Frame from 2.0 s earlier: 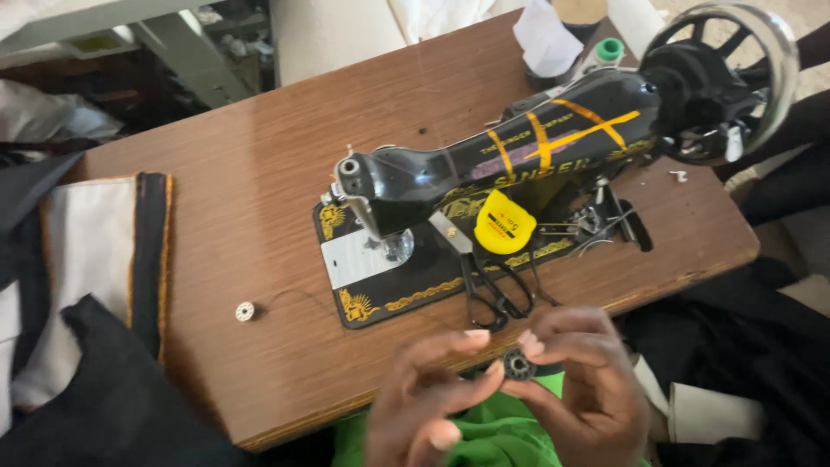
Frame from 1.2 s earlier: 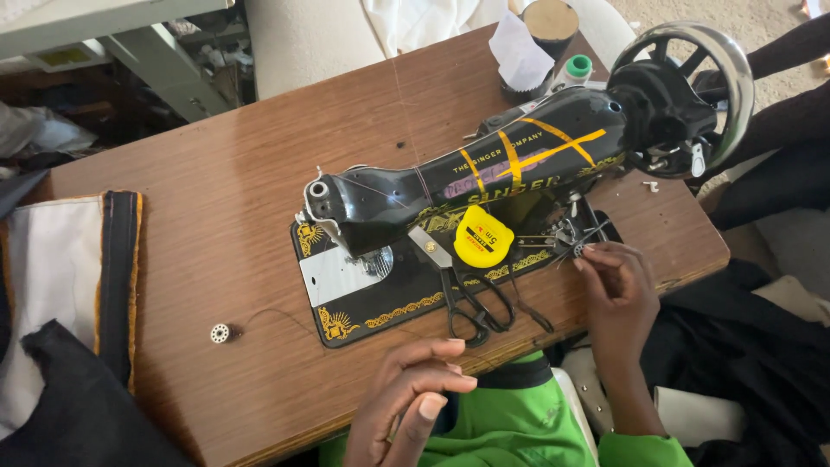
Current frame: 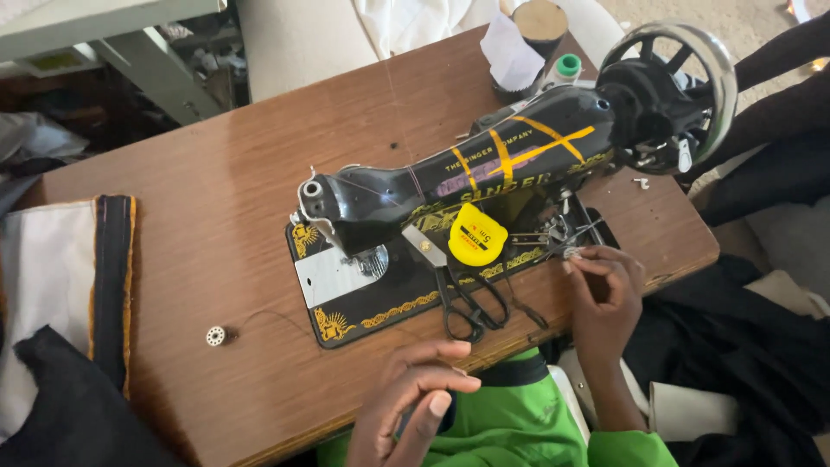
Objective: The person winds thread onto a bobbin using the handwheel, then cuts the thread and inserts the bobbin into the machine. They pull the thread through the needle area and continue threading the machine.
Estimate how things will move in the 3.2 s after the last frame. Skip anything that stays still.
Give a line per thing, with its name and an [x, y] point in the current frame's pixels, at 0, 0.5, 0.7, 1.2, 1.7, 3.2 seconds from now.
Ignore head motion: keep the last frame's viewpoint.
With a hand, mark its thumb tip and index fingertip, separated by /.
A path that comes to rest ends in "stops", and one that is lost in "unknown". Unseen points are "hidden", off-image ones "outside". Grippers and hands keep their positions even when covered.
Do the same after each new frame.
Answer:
round metal bobbin: [572, 253] [564, 236] stops
metal bobbin with dark thread: [217, 336] [217, 336] [217, 336] [217, 336] [217, 336] [223, 364]
left hand: [441, 390]/[475, 387] [439, 382]/[476, 382] [432, 388]/[468, 385] [331, 369]/[345, 346] [322, 370]/[335, 352] [230, 371]/[225, 344]
right hand: [568, 263]/[573, 262] [556, 242]/[560, 237] [558, 245]/[563, 240] [580, 326]/[564, 340] [499, 372]/[493, 353] [588, 386]/[564, 375]

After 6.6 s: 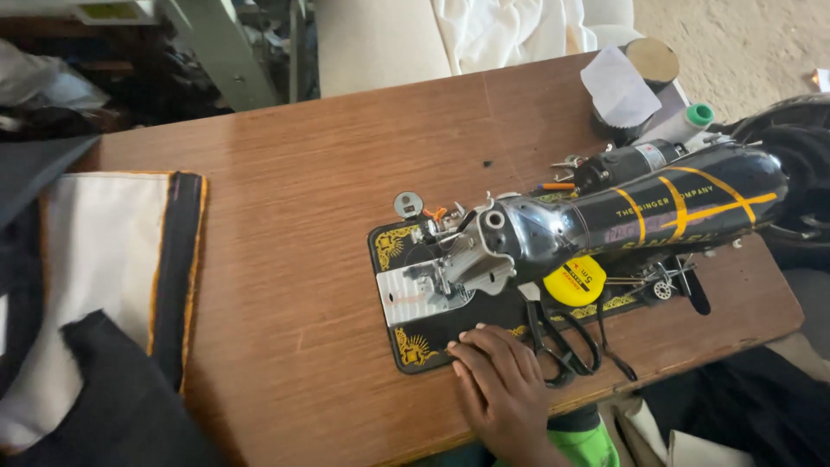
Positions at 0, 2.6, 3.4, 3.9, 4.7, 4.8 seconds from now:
right hand: [459, 361]/[451, 348] [447, 365]/[440, 338] [496, 380]/[481, 345] [503, 370]/[488, 348] [498, 364]/[501, 332] [497, 362]/[499, 331]

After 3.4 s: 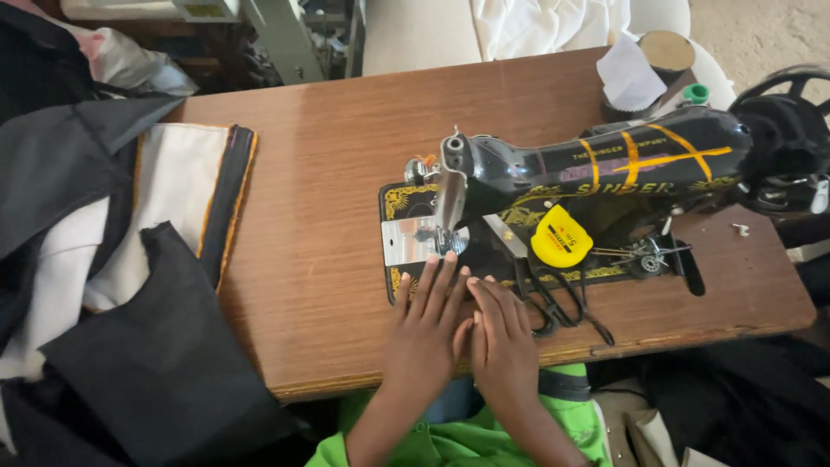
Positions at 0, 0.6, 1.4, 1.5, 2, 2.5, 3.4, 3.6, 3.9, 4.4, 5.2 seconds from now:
thin pink sewing thread: hidden hidden hidden hidden [440, 238] [424, 328] [420, 275] [422, 262] [417, 322] [456, 302] [452, 267]
left hand: [474, 317]/[467, 268] [475, 323]/[466, 271] [469, 325]/[458, 298] [466, 323]/[456, 297] [439, 240]/[435, 242] [429, 355]/[429, 355] [440, 216]/[434, 229] [434, 203]/[417, 214] [426, 276]/[440, 271] [456, 319]/[459, 319] [442, 267]/[444, 266]
right hand: [481, 315]/[471, 283] [486, 303]/[475, 283] [484, 301]/[488, 272] [483, 300]/[487, 271] [480, 299]/[482, 274] [427, 310]/[415, 276] [433, 330]/[414, 317] [434, 329]/[417, 315] [442, 344]/[425, 333] [541, 318]/[541, 292] unknown

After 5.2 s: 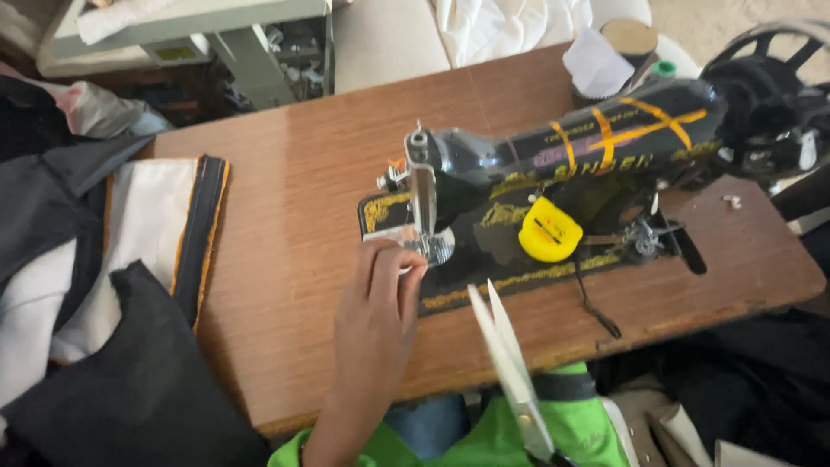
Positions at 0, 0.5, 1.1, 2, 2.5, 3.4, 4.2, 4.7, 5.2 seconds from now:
thin pink sewing thread: [427, 265] [449, 291] [330, 236] [418, 243] [413, 244] [412, 251] hidden hidden hidden
left hand: [417, 266]/[419, 265] [442, 290]/[446, 289] [327, 235]/[332, 237] [414, 242]/[414, 243] [409, 247]/[410, 247] [409, 256]/[404, 254] [409, 252]/[399, 262] [406, 255]/[398, 266] [408, 254]/[399, 275]

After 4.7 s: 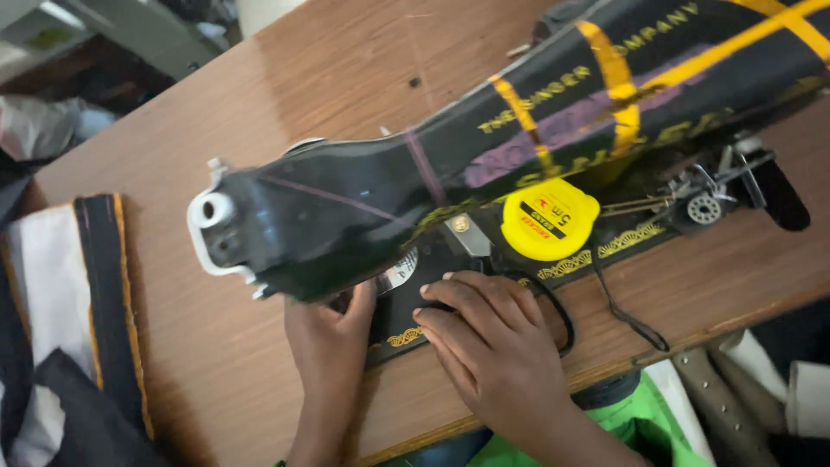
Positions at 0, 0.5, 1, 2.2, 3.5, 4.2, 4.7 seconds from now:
left hand: [361, 275]/[354, 291] [363, 274]/[354, 310] [363, 272]/[357, 301] [363, 273]/[357, 299] [362, 275]/[361, 284] [365, 271]/[353, 292] [371, 261]/[360, 267]
right hand: [425, 326]/[419, 317] [428, 326]/[419, 316] [429, 327]/[419, 315] [429, 328]/[417, 316] [429, 327]/[419, 315] [399, 277]/[399, 261] [391, 251]/[398, 243]

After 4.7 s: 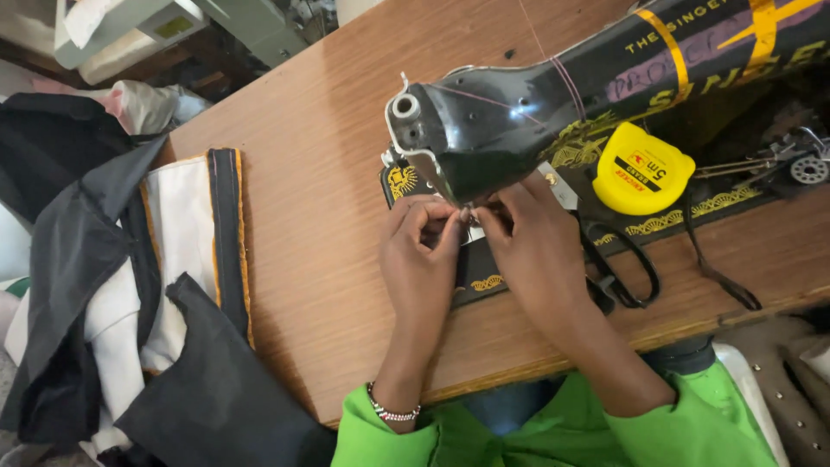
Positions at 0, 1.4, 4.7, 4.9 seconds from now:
thin pink sewing thread: [468, 214] [505, 269] [485, 271] [490, 332]
left hand: [462, 214]/[453, 217] [461, 233]/[457, 235] [484, 293]/[524, 299] [467, 358]/[501, 360]
right hand: [480, 207]/[487, 199] [541, 279]/[534, 274] outside outside/[807, 188]

